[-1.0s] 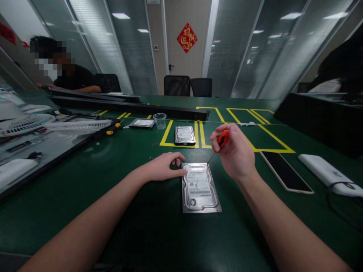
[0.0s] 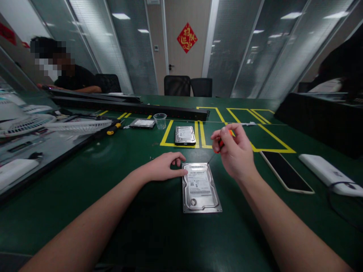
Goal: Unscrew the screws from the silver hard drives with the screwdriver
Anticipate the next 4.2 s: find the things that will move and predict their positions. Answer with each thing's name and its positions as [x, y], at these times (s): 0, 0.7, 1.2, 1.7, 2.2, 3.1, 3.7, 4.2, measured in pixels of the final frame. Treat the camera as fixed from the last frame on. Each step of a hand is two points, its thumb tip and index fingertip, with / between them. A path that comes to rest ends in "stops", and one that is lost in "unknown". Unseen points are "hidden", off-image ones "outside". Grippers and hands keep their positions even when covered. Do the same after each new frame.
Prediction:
orange and black screwdriver: [222, 145] [222, 143] [222, 143] [221, 146] [225, 145] [202, 196] [203, 193] [209, 186]
left hand: [188, 173]/[185, 163] [189, 173]/[185, 163] [189, 173]/[185, 164] [189, 173]/[185, 163] [188, 172]/[186, 163] [152, 159]/[152, 159] [157, 159]/[155, 157] [158, 155]/[157, 156]
right hand: [223, 128]/[226, 132] [235, 124]/[218, 133] [236, 124]/[219, 132] [219, 131]/[218, 141] [222, 131]/[223, 142] [189, 222]/[182, 194] [190, 211]/[183, 188] [192, 209]/[190, 181]

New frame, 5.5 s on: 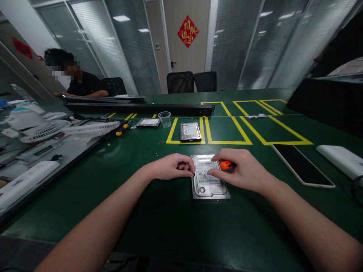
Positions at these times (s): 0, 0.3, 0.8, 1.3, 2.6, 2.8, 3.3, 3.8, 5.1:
orange and black screwdriver: [228, 165] [229, 165] [228, 166] [228, 166] [201, 153] [201, 152] [199, 153] [199, 152] [194, 152]
left hand: [194, 177]/[194, 175] [194, 177]/[194, 175] [195, 176]/[193, 174] [196, 175]/[193, 174] [192, 170]/[197, 164] [192, 170]/[196, 164] [192, 170]/[195, 165] stops
right hand: [209, 172]/[214, 166] [209, 172]/[214, 166] [209, 174]/[214, 167] [209, 174]/[213, 167] [208, 137]/[200, 152] [207, 136]/[199, 152] [204, 136]/[197, 151] [205, 135]/[196, 150] [202, 131]/[186, 143]

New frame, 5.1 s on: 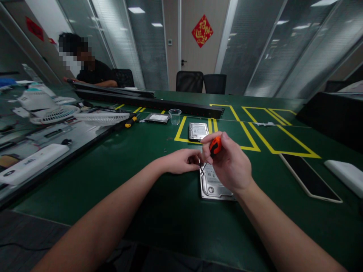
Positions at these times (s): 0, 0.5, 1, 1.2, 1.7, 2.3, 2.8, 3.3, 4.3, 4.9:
right hand: [223, 132]/[206, 142] [227, 129]/[211, 137] [225, 129]/[212, 137] [220, 132]/[212, 140] [218, 135]/[212, 143] [212, 142]/[217, 144] [211, 144]/[215, 145] [214, 142]/[215, 145] [216, 140]/[210, 147] [212, 144]/[215, 145]

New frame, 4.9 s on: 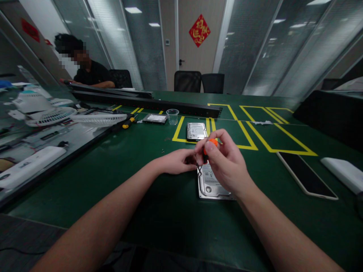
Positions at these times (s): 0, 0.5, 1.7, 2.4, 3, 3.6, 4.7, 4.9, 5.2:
right hand: [207, 144]/[211, 145] [207, 144]/[213, 144] [218, 135]/[207, 141] [219, 135]/[204, 145] [210, 142]/[212, 146] [213, 140]/[214, 148] [208, 144]/[214, 144] [222, 134]/[206, 146] [206, 146]/[207, 146]

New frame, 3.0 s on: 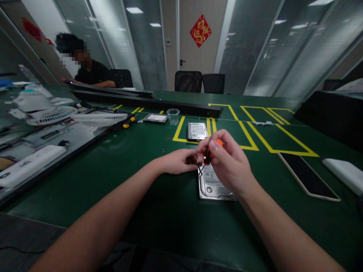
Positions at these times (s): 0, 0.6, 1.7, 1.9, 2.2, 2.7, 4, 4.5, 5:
orange and black screwdriver: [212, 153] [211, 155] [212, 152] [213, 151] [212, 151] [229, 145] [234, 187] [239, 180] [242, 179]
left hand: [200, 169]/[201, 164] [200, 169]/[201, 165] [200, 169]/[201, 165] [199, 170]/[201, 165] [200, 169]/[200, 166] [194, 162]/[197, 158] [185, 150]/[183, 151] [220, 167]/[217, 168] [215, 163]/[212, 165]
right hand: [211, 142]/[213, 146] [214, 140]/[216, 148] [209, 144]/[215, 144] [223, 134]/[207, 146] [207, 145]/[208, 146] [229, 135]/[222, 143] [216, 194]/[210, 174] [225, 173]/[217, 166] [227, 172]/[223, 170]

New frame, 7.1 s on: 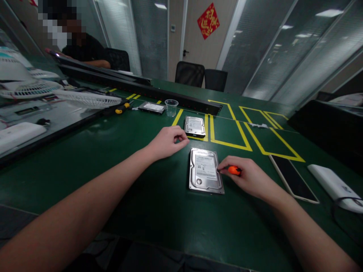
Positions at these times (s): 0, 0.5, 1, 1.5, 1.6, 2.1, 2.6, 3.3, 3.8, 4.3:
orange and black screwdriver: [237, 171] [237, 171] [235, 170] [237, 172] [240, 170] [263, 155] [256, 156] [238, 146] [243, 148] [245, 148]
left hand: [187, 141]/[185, 144] [187, 141]/[186, 144] [187, 142]/[186, 144] [187, 142]/[185, 144] [188, 142]/[185, 145] [183, 165]/[197, 154] [185, 169]/[199, 155] stops
right hand: [229, 173]/[218, 172] [230, 173]/[219, 172] [228, 172]/[220, 172] [229, 173]/[221, 174] [229, 171]/[224, 171] [289, 143]/[266, 151] [279, 145]/[258, 153] [253, 126]/[230, 135] [262, 128]/[240, 135] [266, 127]/[242, 136]

